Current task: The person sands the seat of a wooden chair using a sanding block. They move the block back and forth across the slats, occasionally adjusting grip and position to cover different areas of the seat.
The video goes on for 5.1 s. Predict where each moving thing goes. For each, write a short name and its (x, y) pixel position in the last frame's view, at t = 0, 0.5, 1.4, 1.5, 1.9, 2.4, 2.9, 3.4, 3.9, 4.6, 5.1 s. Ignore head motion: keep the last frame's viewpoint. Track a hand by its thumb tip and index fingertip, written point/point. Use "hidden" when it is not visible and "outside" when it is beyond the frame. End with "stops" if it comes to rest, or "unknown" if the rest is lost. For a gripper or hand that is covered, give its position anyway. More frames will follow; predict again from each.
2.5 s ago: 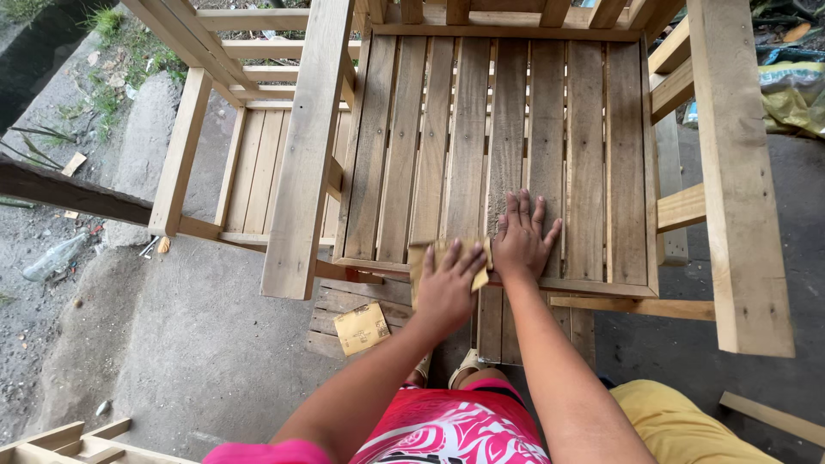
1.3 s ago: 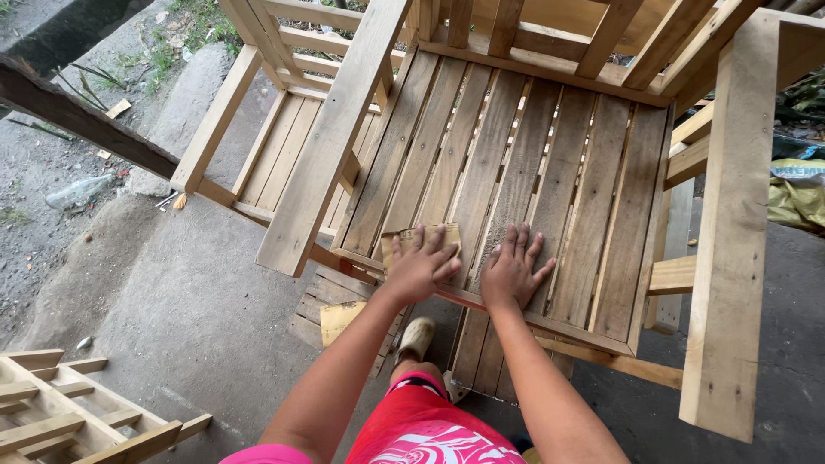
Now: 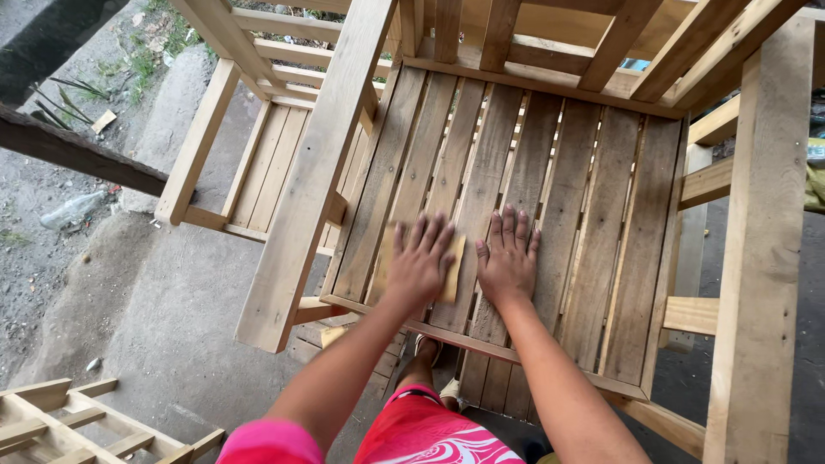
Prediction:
tan sandpaper sheet: (418, 263) (422, 255) (420, 264) (425, 228) (414, 260) (420, 247) (411, 254) (432, 270) (432, 282) (439, 216) (436, 203)
left hand: (453, 252)/(450, 222) (456, 240)/(453, 212) (450, 252)/(446, 219) (452, 219)/(446, 188) (444, 251)/(439, 221) (447, 239)/(443, 209) (439, 247)/(435, 216) (468, 267)/(469, 236) (466, 281)/(470, 249) (471, 206)/(472, 175) (466, 194)/(466, 165)
right hand: (479, 240)/(499, 210) (482, 237)/(498, 208) (484, 235)/(499, 205) (486, 233)/(501, 205) (485, 235)/(501, 206) (489, 234)/(504, 205) (489, 236)/(503, 206) (492, 239)/(503, 211) (493, 241)/(503, 213) (493, 183)/(509, 155) (490, 181)/(501, 152)

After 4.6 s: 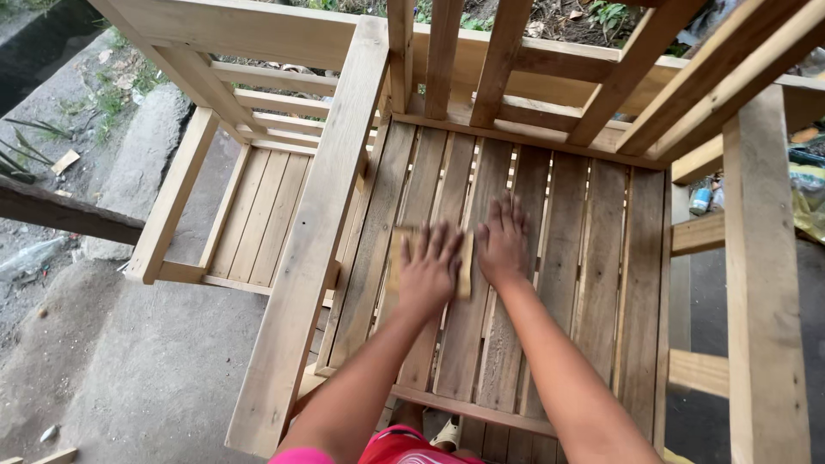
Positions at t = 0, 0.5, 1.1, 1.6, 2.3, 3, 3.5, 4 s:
tan sandpaper sheet: (431, 262) (426, 247) (436, 205) (427, 263) (459, 183) (443, 251) (458, 266) (477, 248)
left hand: (462, 250)/(462, 219) (456, 237)/(454, 207) (464, 203)/(464, 176) (454, 260)/(455, 235) (389, 240)/(380, 219) (389, 241)/(379, 220) (390, 243)/(381, 220) (404, 221)/(393, 195)
right hand: (482, 225)/(496, 196) (479, 223)/(488, 193) (483, 228)/(489, 197) (476, 231)/(480, 207) (433, 196)/(435, 167) (413, 282)/(406, 251) (425, 291)/(423, 255) (448, 263)/(456, 228)

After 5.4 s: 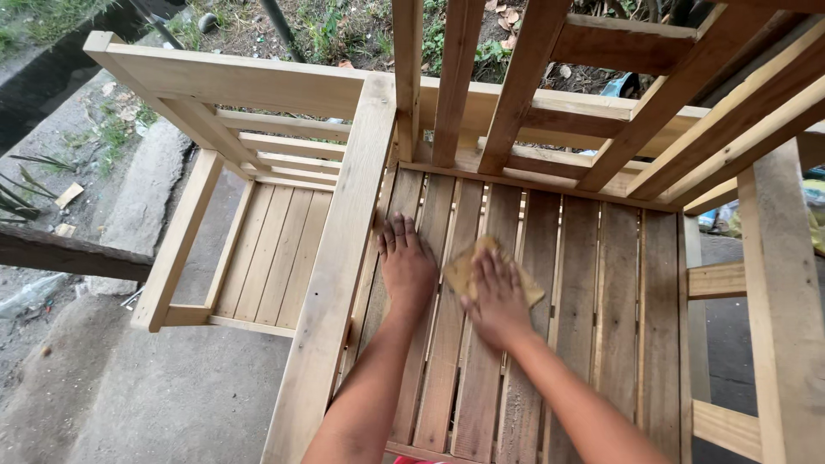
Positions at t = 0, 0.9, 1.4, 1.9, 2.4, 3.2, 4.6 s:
tan sandpaper sheet: (494, 277) (499, 272) (499, 263) (497, 255) (485, 260) (477, 216) (487, 258)
right hand: (460, 289)/(479, 252) (462, 281)/(481, 242) (461, 271)/(485, 234) (463, 270)/(481, 232) (451, 274)/(458, 236) (450, 229)/(460, 194) (457, 271)/(456, 242)

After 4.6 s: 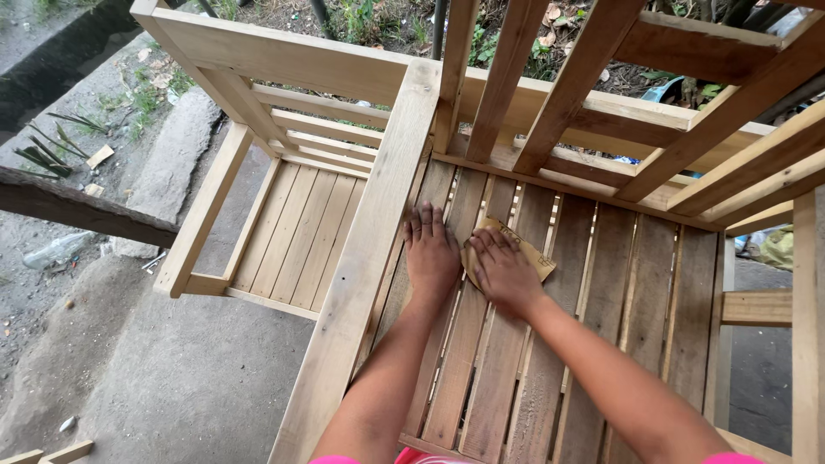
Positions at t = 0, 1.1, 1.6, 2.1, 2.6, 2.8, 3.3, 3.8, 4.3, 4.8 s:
tan sandpaper sheet: (508, 258) (485, 335) (484, 337) (501, 273) (499, 272) (505, 230) (500, 248) (503, 244) (510, 262) (508, 264)
left hand: (448, 228)/(435, 206) (430, 223)/(434, 214) (441, 224)/(441, 217) (446, 231)/(445, 227) stops
right hand: (476, 268)/(478, 239) (461, 328)/(456, 298) (457, 334)/(460, 297) (463, 263)/(474, 229) (466, 255)/(481, 219) (475, 214)/(497, 181) (467, 235)/(487, 204) (474, 233)/(489, 201) (469, 247)/(480, 215) (469, 247)/(480, 215)

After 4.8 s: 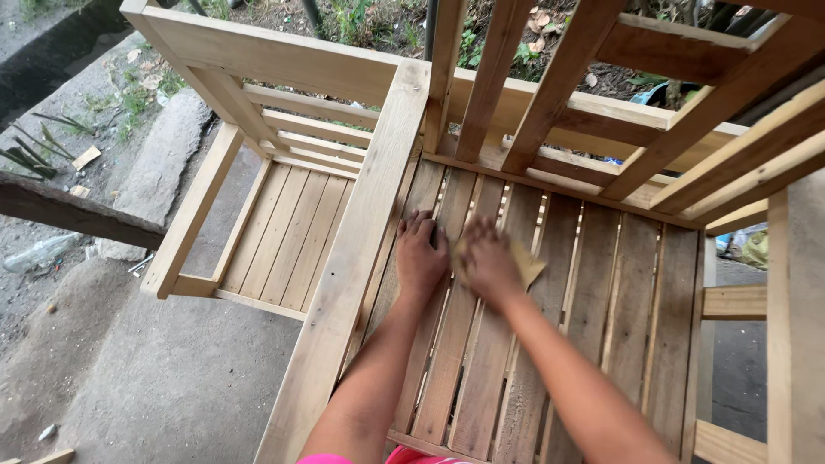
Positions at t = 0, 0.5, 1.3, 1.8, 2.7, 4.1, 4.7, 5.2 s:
tan sandpaper sheet: (498, 264) (447, 314) (427, 276) (422, 320) (413, 267) (418, 260) (397, 281) (439, 302)
left hand: (438, 229)/(434, 222) (489, 332)/(480, 296) (466, 288)/(461, 256) (459, 339)/(454, 304) (449, 284)/(448, 253) (454, 275)/(454, 245) (443, 299)/(444, 270) (476, 337)/(481, 307)
right hand: (459, 247)/(470, 216) (502, 263)/(515, 233) (499, 273)/(510, 244) (500, 263)/(508, 235) (489, 330)/(502, 299) (497, 331)/(507, 301) (498, 325)/(508, 295) (505, 350)/(521, 319)

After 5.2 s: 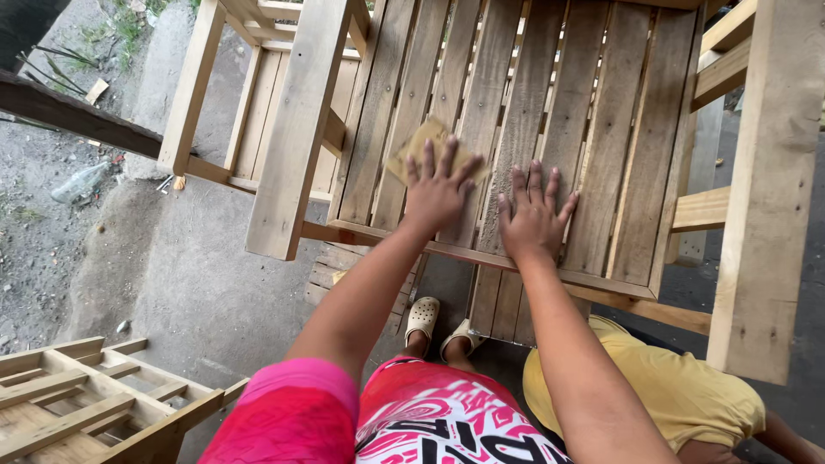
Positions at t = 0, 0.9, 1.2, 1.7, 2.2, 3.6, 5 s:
tan sandpaper sheet: (434, 159) (437, 162) (433, 195) (436, 195) (440, 189) (481, 192) (491, 189)
left hand: (473, 188)/(477, 161) (473, 194)/(475, 164) (471, 211)/(476, 184) (471, 215)/(476, 188) (475, 215)/(481, 187) (522, 212)/(527, 182) (523, 148)/(508, 114)
right hand: (503, 198)/(519, 169) (506, 185)/(521, 156) (505, 182)/(519, 154) (507, 203)/(521, 173) (506, 200)/(518, 171) (535, 200)/(549, 172) (541, 211)/(554, 178)

